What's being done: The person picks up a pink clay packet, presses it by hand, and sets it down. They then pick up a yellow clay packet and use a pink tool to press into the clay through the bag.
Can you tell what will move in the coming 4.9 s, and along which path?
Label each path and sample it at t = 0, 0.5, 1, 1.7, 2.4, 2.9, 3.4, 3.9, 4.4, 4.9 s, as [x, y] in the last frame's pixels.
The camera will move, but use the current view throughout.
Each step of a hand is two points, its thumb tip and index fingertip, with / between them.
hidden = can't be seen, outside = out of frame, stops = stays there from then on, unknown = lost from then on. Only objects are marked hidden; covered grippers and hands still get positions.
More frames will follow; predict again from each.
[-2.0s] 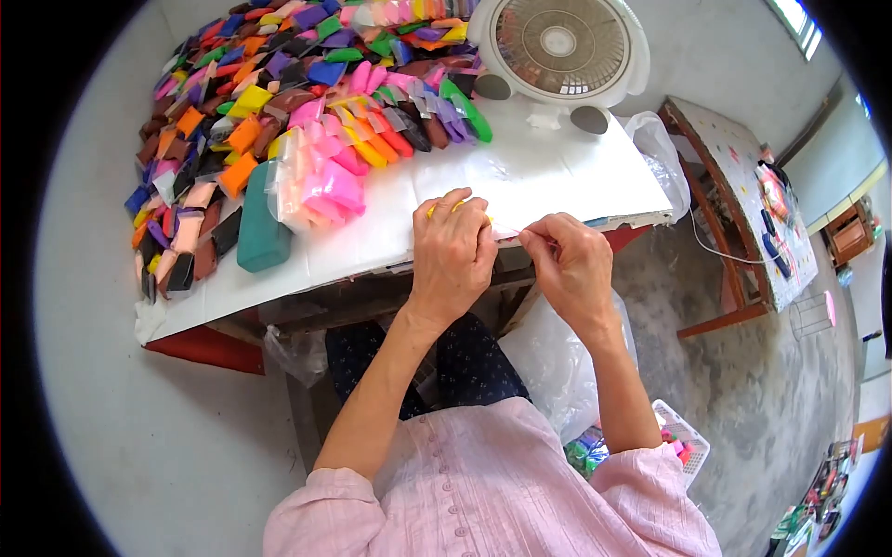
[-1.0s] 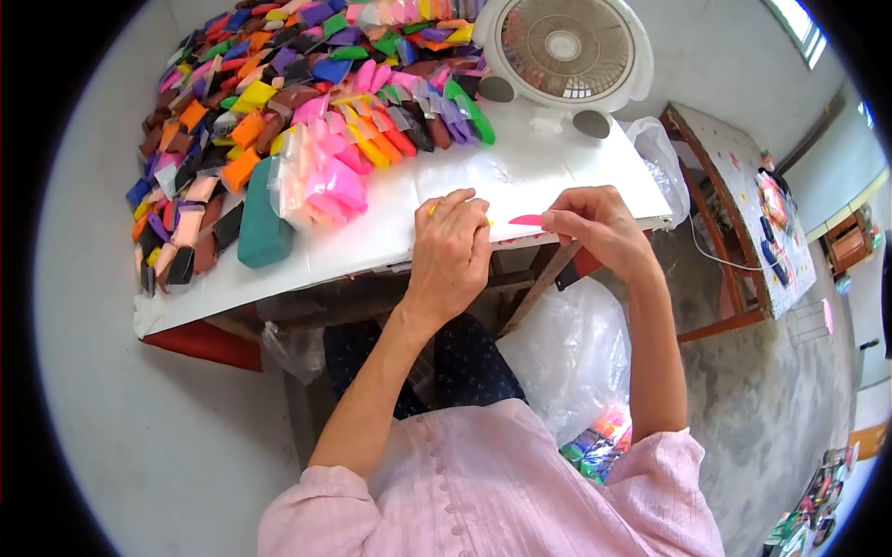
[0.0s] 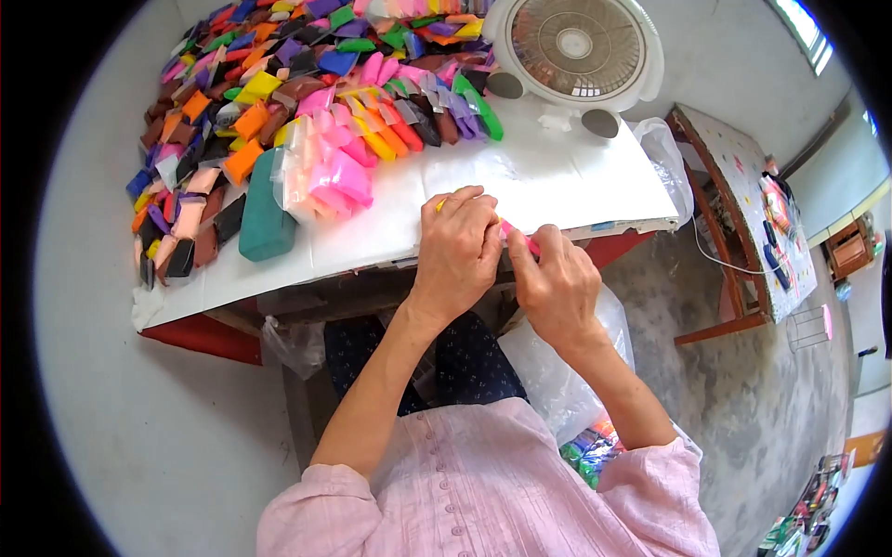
pink plastic sculpting tool: [524, 240] [523, 241] [523, 242] [514, 243] [506, 249] [504, 243] [534, 243] [510, 251] [493, 262] [531, 277]
right hand: [525, 254]/[523, 237] [524, 249]/[526, 245] [531, 256]/[530, 245] [518, 246]/[516, 251] [511, 253]/[497, 265] [514, 243]/[495, 257] [538, 250]/[522, 257] [517, 255]/[504, 268] [500, 284]/[500, 258] [536, 292]/[537, 275]

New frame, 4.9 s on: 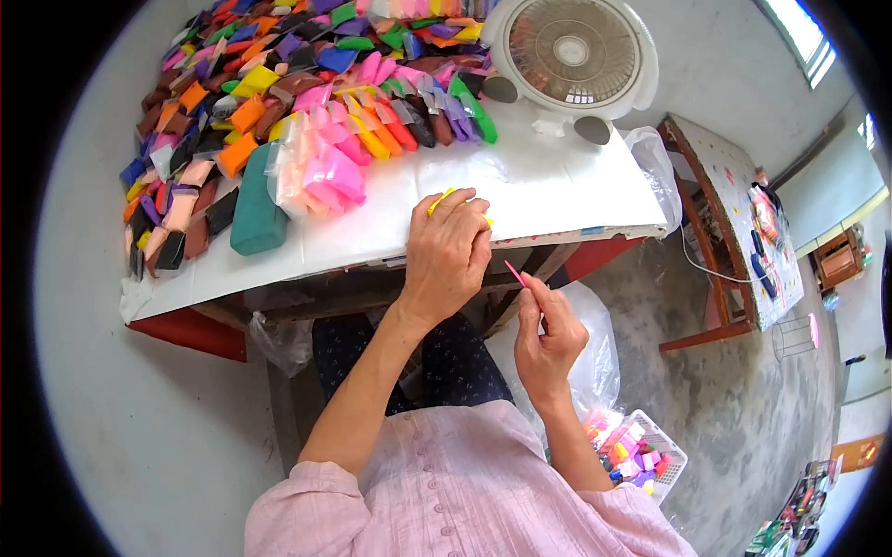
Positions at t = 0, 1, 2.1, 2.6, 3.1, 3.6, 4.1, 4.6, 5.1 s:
pink plastic sculpting tool: [520, 278] [495, 244] [495, 247] [494, 243] [494, 249] [493, 243] [495, 248] [493, 243] [512, 244]
right hand: [525, 294]/[527, 277] [499, 249]/[487, 258] [499, 251]/[487, 256] [494, 252]/[496, 248] [497, 258]/[489, 265] [495, 252]/[485, 256] [500, 258]/[489, 261] [496, 248]/[484, 256] [515, 250]/[505, 251]

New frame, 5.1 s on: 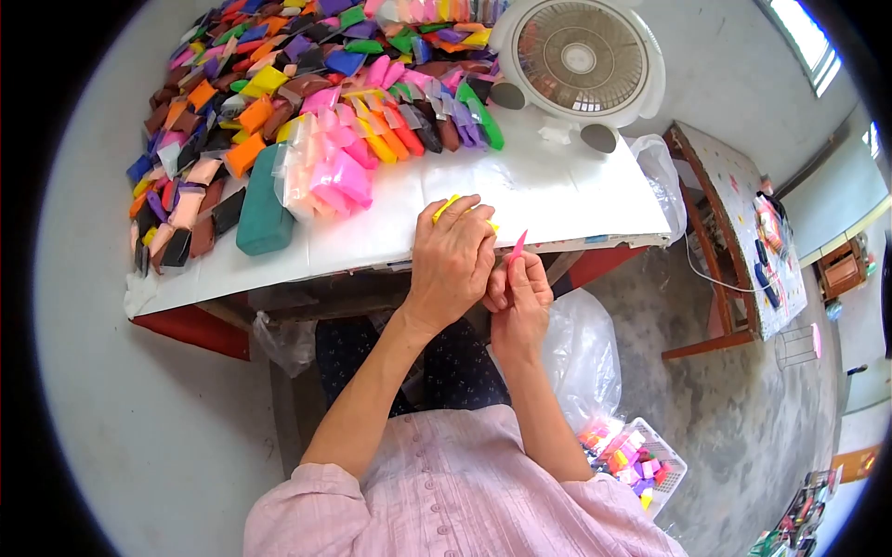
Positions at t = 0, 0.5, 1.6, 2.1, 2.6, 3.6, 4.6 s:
yellow clay packet: [461, 217] [472, 233] [472, 230] [469, 233] [468, 231] [443, 187] [441, 203]
pink plastic sculpting tool: [517, 251] [520, 258] [501, 265] [500, 284] [509, 260] [533, 183] [551, 184]
left hand: [490, 237]/[487, 230] [484, 250]/[492, 225] [455, 255]/[495, 225] [454, 253]/[493, 223] [453, 253]/[490, 223] [446, 186]/[455, 171] [432, 172]/[440, 185]
right hand: [519, 257]/[509, 258] [526, 264]/[528, 267] [497, 267]/[503, 262] [502, 287]/[503, 282] [507, 262]/[513, 255] [504, 176]/[508, 166] [474, 181]/[465, 183]

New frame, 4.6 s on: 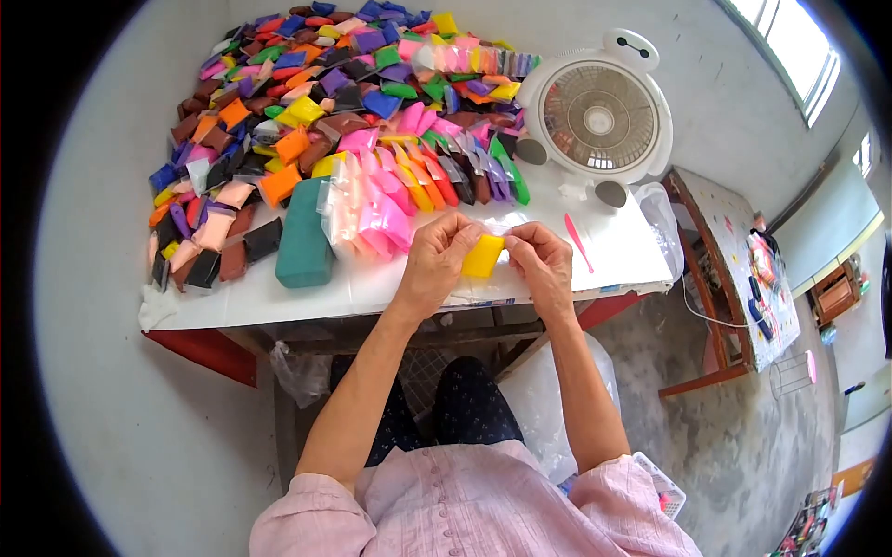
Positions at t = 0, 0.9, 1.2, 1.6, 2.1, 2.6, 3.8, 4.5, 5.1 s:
yellow clay packet: [482, 255] [512, 269] [511, 282] [512, 279] [511, 281] [510, 282] [509, 280] [508, 275] [508, 271]
pink plastic sculpting tool: [578, 242] [573, 245] [578, 253] [555, 311] [555, 301] [555, 299] [539, 305] [542, 292] [545, 269]
left hand: [478, 226]/[482, 239] [520, 257]/[524, 247] [520, 274]/[521, 263] [505, 288]/[532, 272] [505, 289]/[536, 269] [505, 289]/[530, 273] [507, 297]/[524, 276] [507, 291]/[523, 270] [509, 285]/[521, 264]
right hand: [511, 236]/[503, 237] [577, 245]/[579, 246] [588, 254]/[590, 256] [563, 312]/[561, 318] [541, 306]/[531, 295] [541, 303]/[530, 291] [541, 305]/[545, 302] [548, 290]/[549, 290] [539, 275]/[540, 270]

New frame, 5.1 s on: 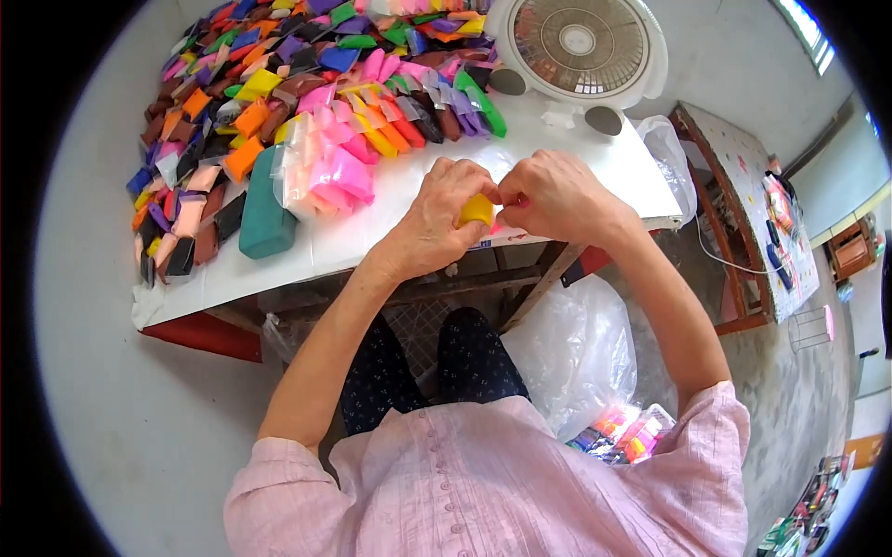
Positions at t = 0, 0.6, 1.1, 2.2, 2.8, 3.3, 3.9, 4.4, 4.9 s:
pink plastic sculpting tool: [517, 203] [504, 222] [505, 223] [504, 229] [506, 232] [504, 235] [500, 236] [498, 236] [517, 238]
right hand: [514, 211]/[516, 206] [509, 214]/[519, 200] [514, 217]/[522, 209] [509, 224]/[502, 222] [509, 223]/[510, 218] [505, 241]/[513, 234] [506, 243]/[513, 239] [503, 241]/[508, 242] [525, 243]/[528, 241]

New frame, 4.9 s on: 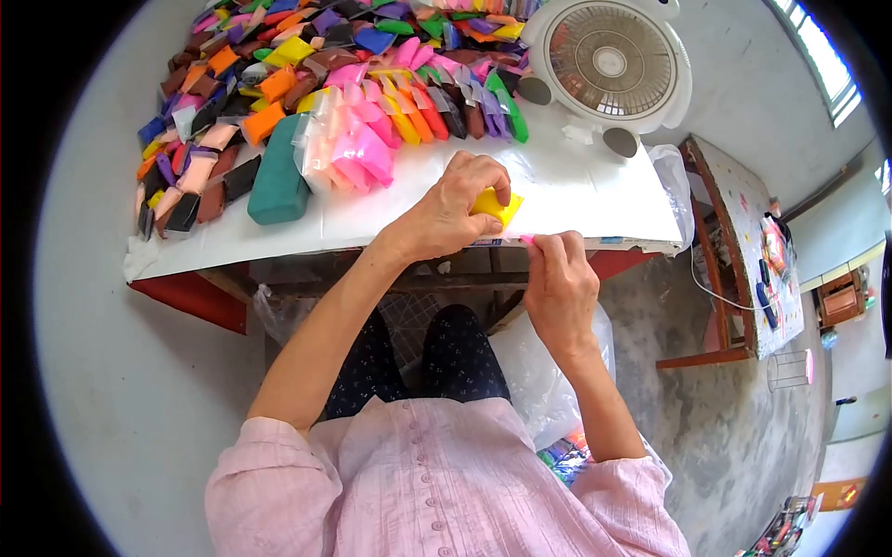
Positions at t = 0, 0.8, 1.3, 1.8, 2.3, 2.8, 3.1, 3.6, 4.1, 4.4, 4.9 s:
pink plastic sculpting tool: [530, 241] [517, 240] [511, 239] stops
right hand: [536, 247]/[540, 245] [523, 247]/[528, 240] [517, 248]/[521, 240] [517, 244]/[523, 242] [517, 249]/[522, 247] [519, 252]/[524, 246] [519, 248]/[522, 243] [516, 247]/[522, 244] [514, 247]/[520, 245] [510, 247]/[515, 249] [511, 244]/[507, 247]

